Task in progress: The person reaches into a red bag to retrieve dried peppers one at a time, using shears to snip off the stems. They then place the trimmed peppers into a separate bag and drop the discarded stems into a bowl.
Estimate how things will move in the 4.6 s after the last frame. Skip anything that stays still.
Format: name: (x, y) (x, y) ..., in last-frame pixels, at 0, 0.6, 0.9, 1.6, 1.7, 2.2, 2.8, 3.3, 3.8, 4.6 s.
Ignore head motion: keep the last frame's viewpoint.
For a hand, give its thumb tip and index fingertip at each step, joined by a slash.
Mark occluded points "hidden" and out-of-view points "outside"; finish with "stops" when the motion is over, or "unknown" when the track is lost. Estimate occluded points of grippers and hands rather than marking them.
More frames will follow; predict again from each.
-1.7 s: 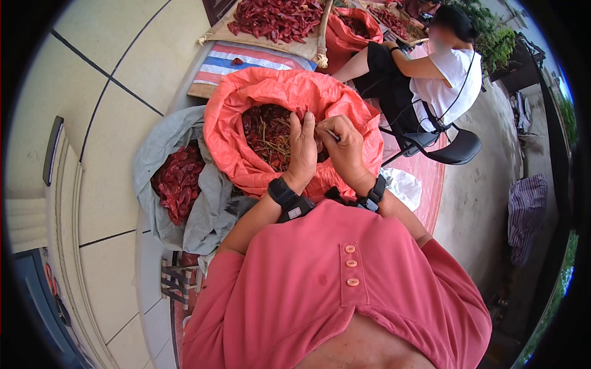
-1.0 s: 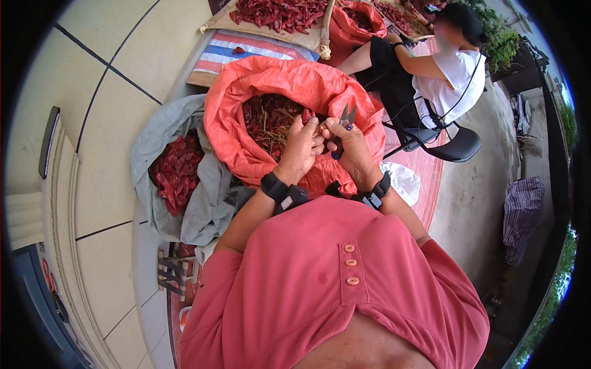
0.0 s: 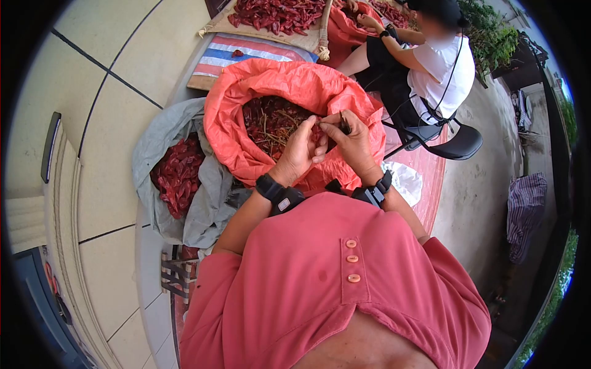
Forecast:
small shears with blue handle: (344, 125) (338, 128) (340, 126) (357, 130) (382, 138) (388, 175) (382, 194) (398, 198) (333, 113) (332, 137)
dried red pepper: (316, 132) (319, 132) (320, 125) (301, 125) (268, 131) hidden hidden hidden hidden hidden
dried red pepper: hidden hidden hidden hidden hidden hidden hidden (292, 128) (302, 126) (316, 141)
left hand: (310, 117)/(324, 128) (314, 111)/(318, 118) (317, 114)/(321, 121) (297, 116)/(303, 118) (257, 125)/(265, 122) (171, 168)/(163, 166) (305, 153)/(305, 131) (293, 132)/(290, 126) (310, 131)/(310, 122) (323, 144)/(326, 145)
right hand: (324, 128)/(325, 121) (322, 122)/(325, 119) (330, 117)/(328, 123) (353, 116)/(349, 120) (376, 131)/(375, 128) (382, 177)/(383, 174) (378, 196)/(378, 190) (392, 198)/(391, 193) (318, 123)/(316, 114) (321, 139)/(326, 137)

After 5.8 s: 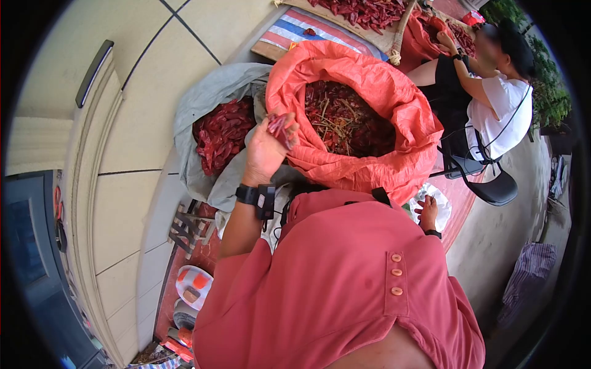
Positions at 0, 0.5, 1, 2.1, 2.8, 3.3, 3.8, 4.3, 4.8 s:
small shears with blue handle: (429, 201) (420, 215) (422, 230) hidden (417, 239) (413, 237) (425, 227) (440, 215) (391, 118)
dried red pepper: hidden hidden hidden hidden hidden hidden hidden (324, 109) (366, 118)
left hand: (266, 120)/(280, 110) (255, 115)/(245, 105) (324, 184)/(319, 175) (325, 154)/(312, 151) (337, 144)/(319, 137) (377, 131)/(364, 114) (314, 111)/(308, 99) (324, 115)/(321, 104) (376, 125)/(375, 114)
right hand: (428, 196)/(425, 196) (417, 212)/(413, 213) (419, 225)/(415, 226) (407, 247)/(404, 247) (414, 235)/(410, 236) (410, 234)/(406, 234) (400, 256)/(397, 257) (434, 208)/(432, 207) (375, 118)/(375, 108)

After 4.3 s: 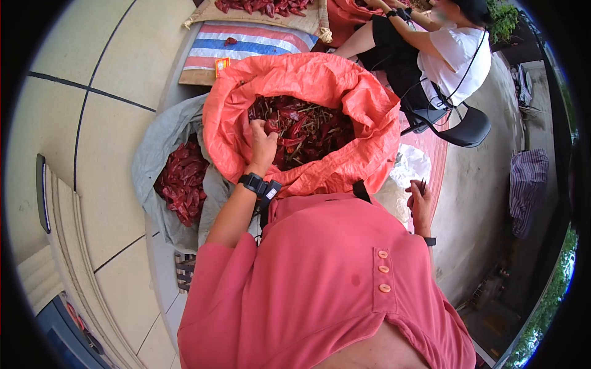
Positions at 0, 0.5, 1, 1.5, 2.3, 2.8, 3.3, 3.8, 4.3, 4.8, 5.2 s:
small shears with blue handle: (422, 188) (344, 129) (358, 137) (370, 131) (394, 138) (377, 133) (380, 130) (413, 137) (401, 170) (406, 175) (375, 149)
dried red pepper: (271, 127) (316, 134) (339, 139) (340, 136) (222, 152) hidden hidden hidden hidden hidden hidden
dried red pepper: hidden hidden hidden hidden hidden hidden hidden hidden hidden (292, 132) (304, 132)
left hand: (273, 133)/(266, 123) (330, 139)/(325, 125) (349, 142)/(351, 133) (346, 142)/(343, 134) (230, 149)/(217, 139) (292, 140)/(282, 134) (348, 122)/(343, 126) (259, 138)/(264, 132) (243, 153)/(238, 154) (292, 147)/(286, 141) (297, 128)/(301, 129)
right hand: (414, 184)/(411, 183) (327, 136)/(322, 124) (346, 131)/(349, 128) (357, 119)/(355, 132) (377, 132)/(372, 129) (356, 133)/(351, 125) (360, 126)/(354, 121) (405, 127)/(399, 122) (395, 170)/(395, 167) (398, 175)/(397, 172) (359, 161)/(357, 147)

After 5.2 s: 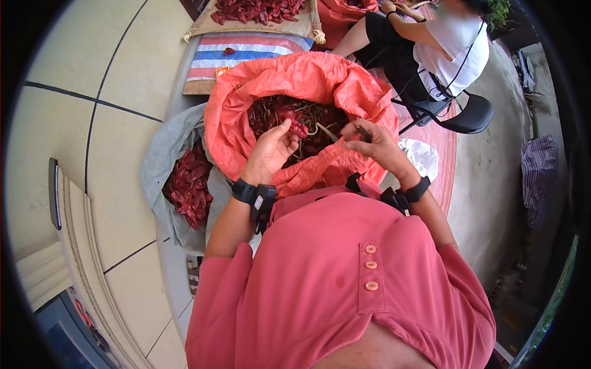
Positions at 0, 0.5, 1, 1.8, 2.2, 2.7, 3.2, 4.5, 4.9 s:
small shears with blue handle: (363, 134) (322, 122) (324, 125) (328, 146) (332, 150) (332, 145) (412, 128) (374, 131) (338, 123)
dried red pepper: (295, 125) (290, 126) (295, 134) (310, 163) (314, 170) (315, 164) (199, 178) hidden hidden
dried red pepper: hidden hidden hidden hidden hidden hidden hidden (287, 122) (314, 128)
long pale pepper stalk: hidden hidden hidden (327, 172) (328, 188) (329, 186) hidden hidden hidden
left hand: (287, 121)/(291, 123) (278, 126)/(281, 127) (285, 132)/(284, 127) (316, 173)/(317, 156) (317, 178)/(334, 159) (312, 170)/(323, 170) (206, 181)/(198, 170) (281, 125)/(285, 129) (303, 124)/(311, 131)
right hand: (348, 147)/(345, 134) (320, 127)/(320, 114) (311, 132)/(316, 127) (321, 162)/(327, 163) (326, 161)/(332, 163) (329, 153)/(328, 159) (401, 125)/(397, 122) (358, 131)/(358, 128) (322, 129)/(320, 121)

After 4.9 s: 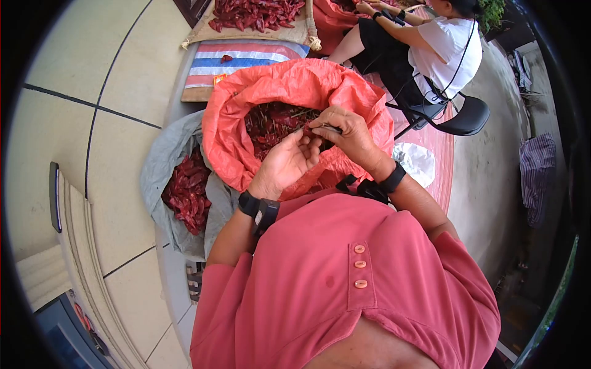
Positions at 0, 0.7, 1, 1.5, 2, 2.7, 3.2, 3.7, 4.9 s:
small shears with blue handle: (331, 128) (323, 145) (355, 115) (385, 112) (399, 168) (404, 168) (332, 124) (354, 139) (363, 153)
dried red pepper: (308, 134) (322, 138) (328, 140) (302, 154) hidden hidden hidden hidden hidden
dried red pepper: hidden hidden hidden hidden hidden (284, 128) (292, 130) (223, 155) hidden
left hand: (297, 130)/(306, 136) (330, 144)/(319, 153) (341, 143)/(337, 150) (317, 160)/(307, 146) (227, 158)/(221, 149) (293, 133)/(284, 125) (303, 138)/(299, 117) (235, 157)/(222, 147) (268, 135)/(268, 133)
right hand: (316, 134)/(314, 127) (330, 143)/(331, 138) (340, 120)/(339, 124) (371, 110)/(366, 109) (395, 165)/(393, 163) (397, 166)/(392, 164) (314, 132)/(312, 132) (341, 144)/(343, 146) (351, 158)/(351, 161)

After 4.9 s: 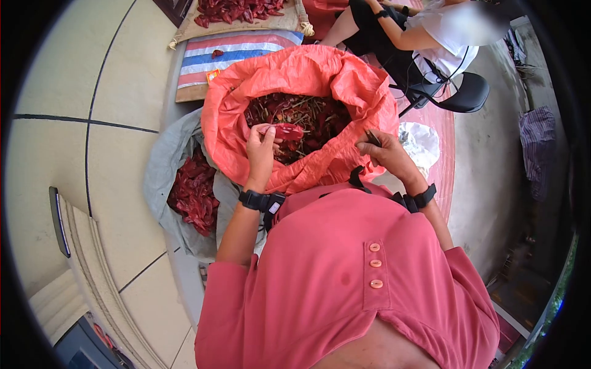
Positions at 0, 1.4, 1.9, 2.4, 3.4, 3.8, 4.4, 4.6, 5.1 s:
small shears with blue handle: (373, 139) (351, 139) (374, 110) (406, 143) (391, 125) (391, 132) (375, 147) (375, 152) (418, 152)
dried red pepper: (284, 132) (327, 131) (321, 139) hidden hidden hidden hidden hidden hidden
thin dry pepper stem: hidden hidden hidden hidden (282, 127) (184, 179) (346, 153) (357, 151) (410, 145)
left hand: (272, 128)/(272, 127) (344, 140)/(347, 136) (333, 144)/(329, 134) (191, 173)/(184, 167) (269, 137)/(266, 139) (181, 186)/(177, 188) (334, 152)/(332, 149) (349, 147)/(345, 145) (264, 136)/(260, 125)
right hand: (361, 146)/(361, 149) (341, 132)/(341, 127) (360, 106)/(356, 108) (398, 144)/(398, 143) (378, 123)/(376, 122) (379, 133)/(378, 130) (362, 150)/(360, 144) (362, 156)/(362, 154) (411, 146)/(410, 148)

